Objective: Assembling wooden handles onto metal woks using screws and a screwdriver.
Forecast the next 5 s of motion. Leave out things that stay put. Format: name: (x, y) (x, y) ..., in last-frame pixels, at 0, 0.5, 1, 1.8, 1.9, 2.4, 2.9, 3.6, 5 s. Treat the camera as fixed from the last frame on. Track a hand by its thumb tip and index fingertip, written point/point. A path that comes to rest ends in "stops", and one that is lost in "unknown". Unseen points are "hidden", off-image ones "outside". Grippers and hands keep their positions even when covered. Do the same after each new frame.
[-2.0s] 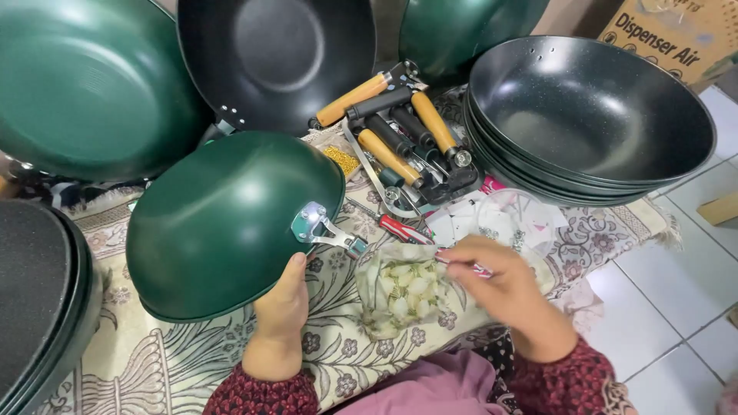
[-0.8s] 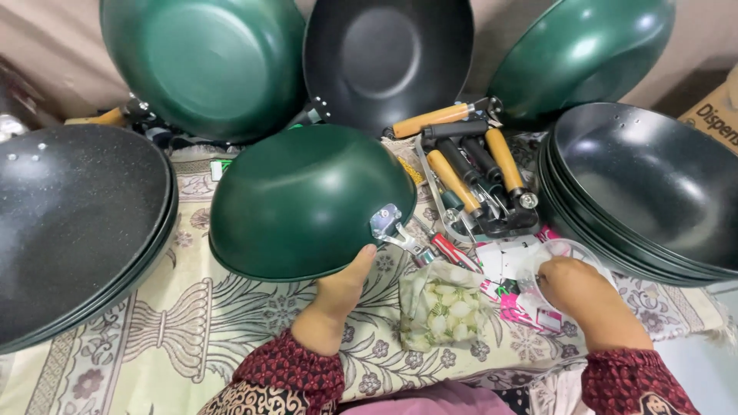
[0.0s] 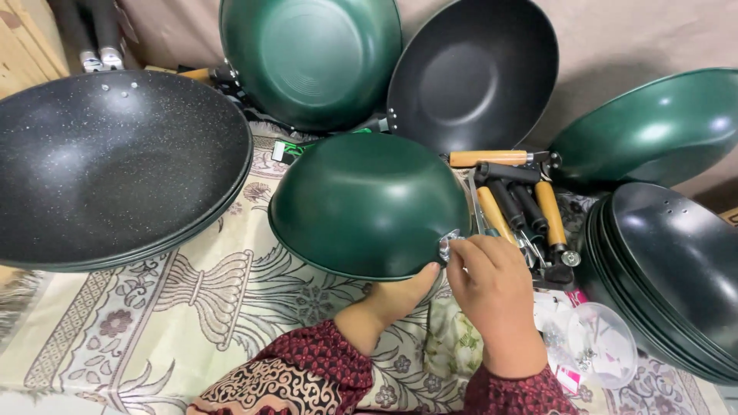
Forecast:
green wok with speckled black interior and metal bracket: (369, 206) (363, 202) (363, 205) (357, 208) (358, 210) (356, 205) stops
right hand: (458, 251)/(454, 242) (450, 246)/(440, 245) (445, 249)/(437, 249) (445, 262)/(440, 246) (445, 265)/(440, 248) (450, 263)/(443, 245) (441, 259)/(436, 244) (434, 260)/(438, 245) (455, 259)/(442, 250)

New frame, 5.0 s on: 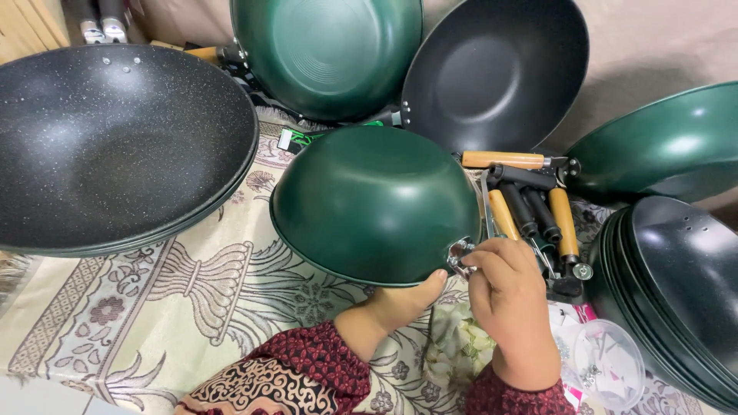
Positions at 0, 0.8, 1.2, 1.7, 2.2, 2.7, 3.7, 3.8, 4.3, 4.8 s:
right hand: (479, 272)/(466, 262) (471, 273)/(457, 255) (459, 273)/(455, 255) (454, 272)/(453, 258) (453, 269)/(456, 260) stops

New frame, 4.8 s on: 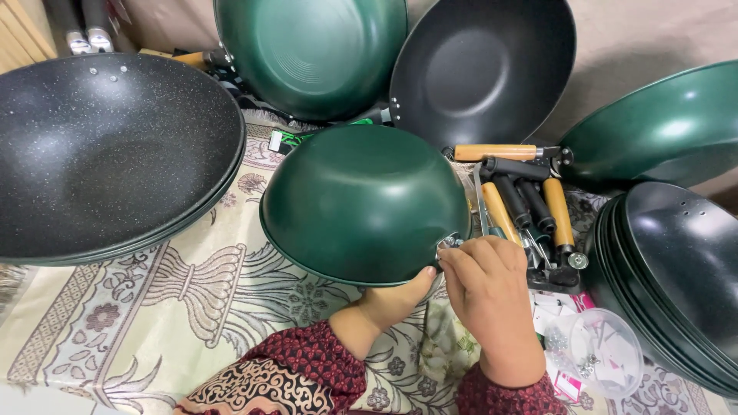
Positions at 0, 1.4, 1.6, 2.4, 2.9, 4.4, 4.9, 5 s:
green wok with speckled black interior and metal bracket: (364, 205) (364, 206) (363, 204) (375, 220) (386, 240) (354, 259) (368, 256) (360, 253)
left hand: (430, 269)/(432, 258) (427, 270)/(430, 260) (424, 268)/(425, 251) (411, 378)/(424, 358) (294, 298)/(278, 256) (286, 377)/(257, 318) (274, 323)/(256, 269) (271, 310)/(255, 256)
right hand: (444, 260)/(441, 248) (441, 265)/(443, 251) (498, 237)/(484, 231) (462, 239)/(477, 209) (473, 232)/(493, 208) (440, 342)/(426, 342) (427, 371)/(414, 368) (438, 406)/(419, 385)

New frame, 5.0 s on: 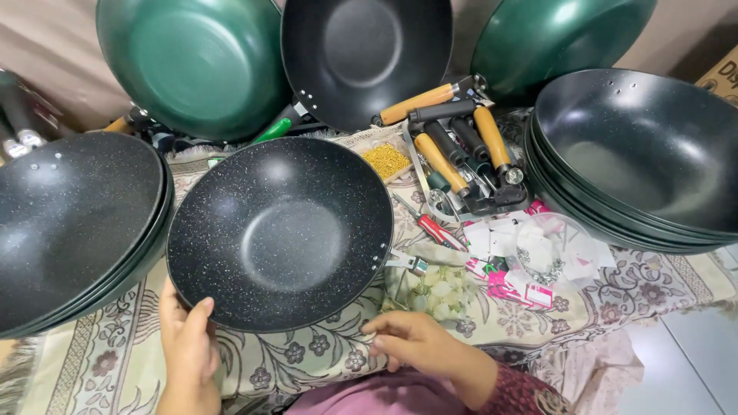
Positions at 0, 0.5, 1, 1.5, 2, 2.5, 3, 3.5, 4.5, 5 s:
green wok with speckled black interior and metal bracket: (280, 234) (275, 228) (275, 228) (263, 227) (257, 222) (273, 215) stops
American flag pattern screwdriver: (431, 228) (431, 228) (429, 235) (449, 229) (481, 188) (421, 185) (407, 201) (387, 212) (368, 220) (373, 226)
left hand: (209, 307)/(185, 266) (268, 349)/(258, 326) (406, 361)/(412, 344) (404, 318)/(412, 286) (404, 312)/(412, 286) (409, 319)/(415, 292) (410, 321)/(413, 299) stops
right hand: (379, 344)/(365, 332) (453, 243)/(452, 231) (433, 252)/(434, 226) (448, 238)/(458, 223) (488, 199)/(505, 177) (382, 173)/(385, 136) (365, 185)/(356, 152) (350, 201)/(337, 166) (329, 190)/(311, 176) (338, 211)/(326, 188)

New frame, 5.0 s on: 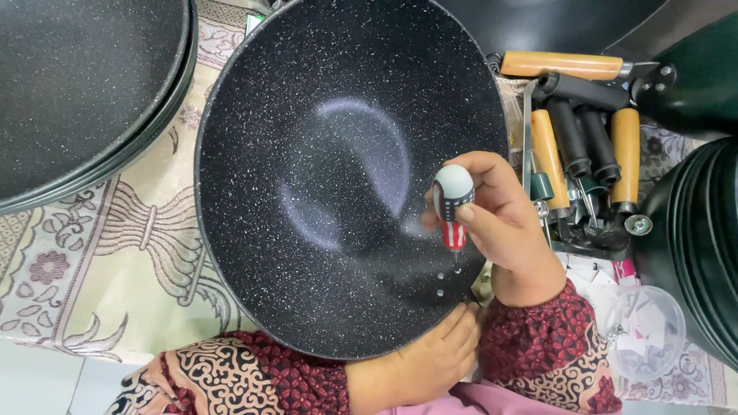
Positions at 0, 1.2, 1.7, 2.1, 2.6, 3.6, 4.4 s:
American flag pattern screwdriver: (454, 220) (470, 226) (467, 223) (469, 226) (473, 224) (479, 217) (454, 228)
right hand: (458, 212)/(453, 167) (466, 228)/(471, 179) (483, 208)/(457, 166) (462, 230)/(477, 176) (498, 204)/(469, 169) (502, 192)/(521, 154) (473, 219)/(461, 170)

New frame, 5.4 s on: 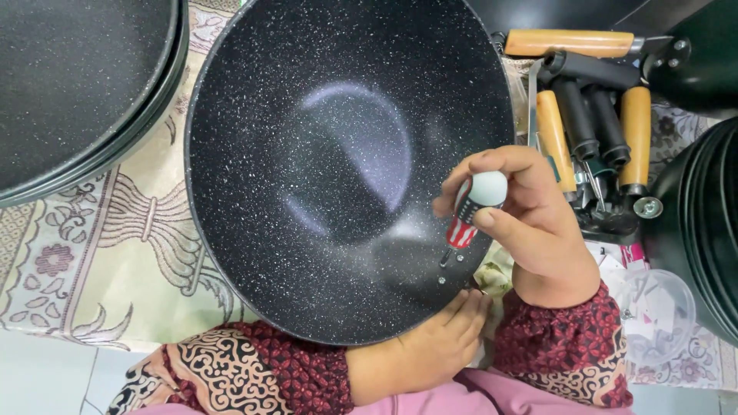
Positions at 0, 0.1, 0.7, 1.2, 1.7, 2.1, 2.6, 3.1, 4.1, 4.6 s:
green wok with speckled black interior and metal bracket: (349, 161) (348, 160) (386, 162) (424, 182) (444, 205) (431, 194) (412, 196) (404, 192) (409, 172) (407, 163)
American flag pattern screwdriver: (467, 224) (474, 225) (495, 271) (482, 305) (468, 323) (436, 317) (409, 331) (419, 308) (411, 299) (407, 288)
left hand: (469, 346)/(477, 315) (468, 346)/(479, 315) (449, 407)/(471, 374) outside/(427, 397) outside/(398, 406) outside/(384, 407) outside/(333, 405) (289, 363)/(262, 337) (309, 344)/(298, 303) (322, 330)/(293, 285)
right hand: (480, 220)/(482, 171) (478, 221)/(494, 170) (524, 255)/(546, 207) (511, 298)/(542, 263) (512, 336)/(535, 302) (476, 330)/(502, 301) (452, 363)/(479, 318) (485, 335)/(495, 297) (464, 303)/(477, 271) (464, 278)/(468, 247)

